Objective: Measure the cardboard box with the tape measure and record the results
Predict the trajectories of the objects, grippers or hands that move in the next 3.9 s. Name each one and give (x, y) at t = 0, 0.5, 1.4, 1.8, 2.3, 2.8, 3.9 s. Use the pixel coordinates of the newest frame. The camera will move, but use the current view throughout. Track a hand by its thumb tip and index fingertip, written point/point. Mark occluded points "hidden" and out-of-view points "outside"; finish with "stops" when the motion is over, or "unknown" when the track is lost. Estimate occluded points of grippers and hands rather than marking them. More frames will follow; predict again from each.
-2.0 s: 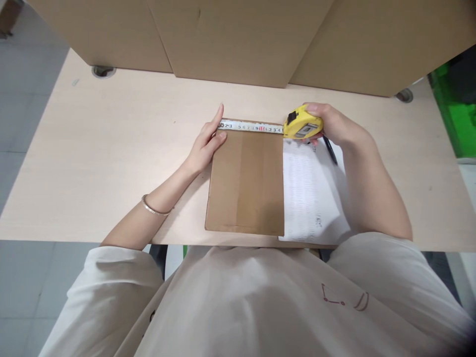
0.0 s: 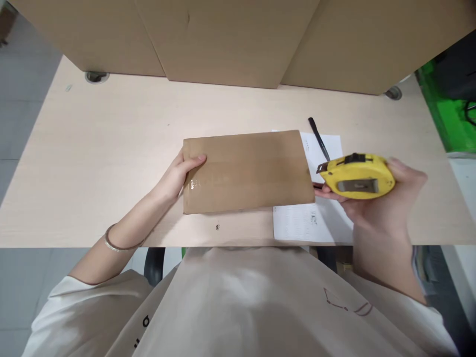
brown cardboard box: (248, 172) (244, 175) (244, 177) (243, 176) (242, 177) (242, 178) (238, 178)
yellow tape measure: (357, 177) (307, 147) (323, 145) (328, 145) (319, 144) (265, 151) (228, 166)
left hand: (209, 153)/(210, 147) (202, 163)/(190, 128) (202, 166)/(194, 126) (200, 166)/(191, 125) (197, 166)/(188, 125) (198, 167)/(177, 122) (195, 175)/(188, 132)
right hand: (353, 155)/(337, 163) (292, 138)/(293, 156) unknown

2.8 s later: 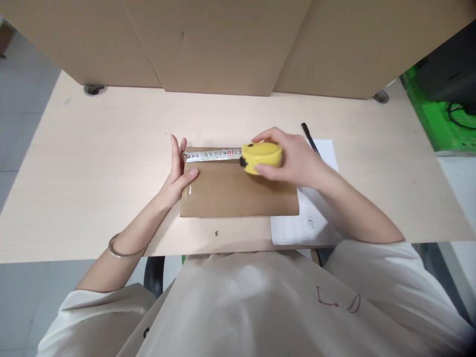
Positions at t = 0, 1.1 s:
yellow tape measure: (261, 157) (226, 172)
left hand: (196, 175)/(174, 132) (193, 182)/(185, 140)
right hand: (250, 169)/(251, 149) (313, 149)/(319, 158)

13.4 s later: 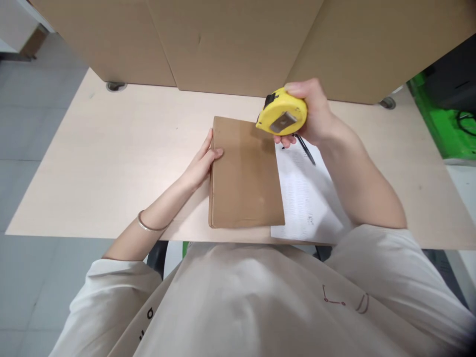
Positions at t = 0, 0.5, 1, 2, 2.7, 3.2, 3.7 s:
brown cardboard box: (245, 174) (242, 178) (242, 178) (241, 178) (241, 177) (242, 175) (235, 164)
yellow tape measure: (283, 112) (219, 119) (228, 120) (287, 125) (219, 122) (256, 106) (292, 107)
left hand: (223, 152)/(219, 123) (222, 146)/(204, 114) (219, 144)/(212, 109) (218, 142)/(215, 118) (220, 139)/(222, 122) (221, 239)/(198, 177) unknown
right hand: (274, 85)/(274, 113) (205, 100)/(215, 120) (207, 110)/(223, 123) (273, 111)/(280, 125) (193, 107)/(216, 121) (241, 90)/(248, 105) (286, 86)/(287, 101)

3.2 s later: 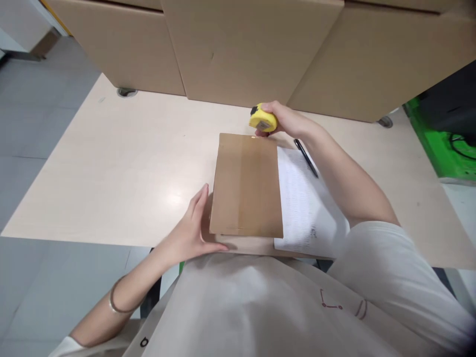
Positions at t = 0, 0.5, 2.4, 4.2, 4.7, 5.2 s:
brown cardboard box: (247, 184) (240, 174) (243, 186) (242, 185) (242, 187) (238, 187)
yellow tape measure: (263, 119) (299, 123) (259, 153) hidden (219, 156) (253, 176)
right hand: (250, 104)/(255, 117) (293, 103)/(294, 116) (239, 140)/(258, 153) unknown

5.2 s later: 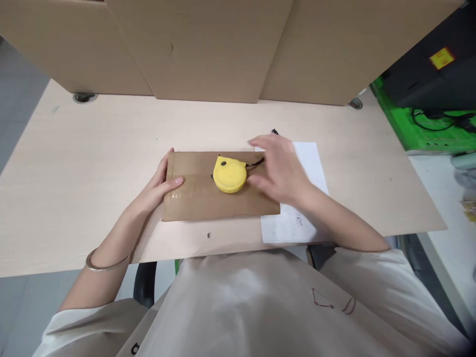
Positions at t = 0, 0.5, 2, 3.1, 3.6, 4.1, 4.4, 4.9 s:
black pencil: (275, 132) (296, 132) (327, 153) (328, 152) (331, 150) stops
right hand: (240, 172)/(246, 150) (286, 146)/(295, 157) (281, 161)/(300, 162) stops

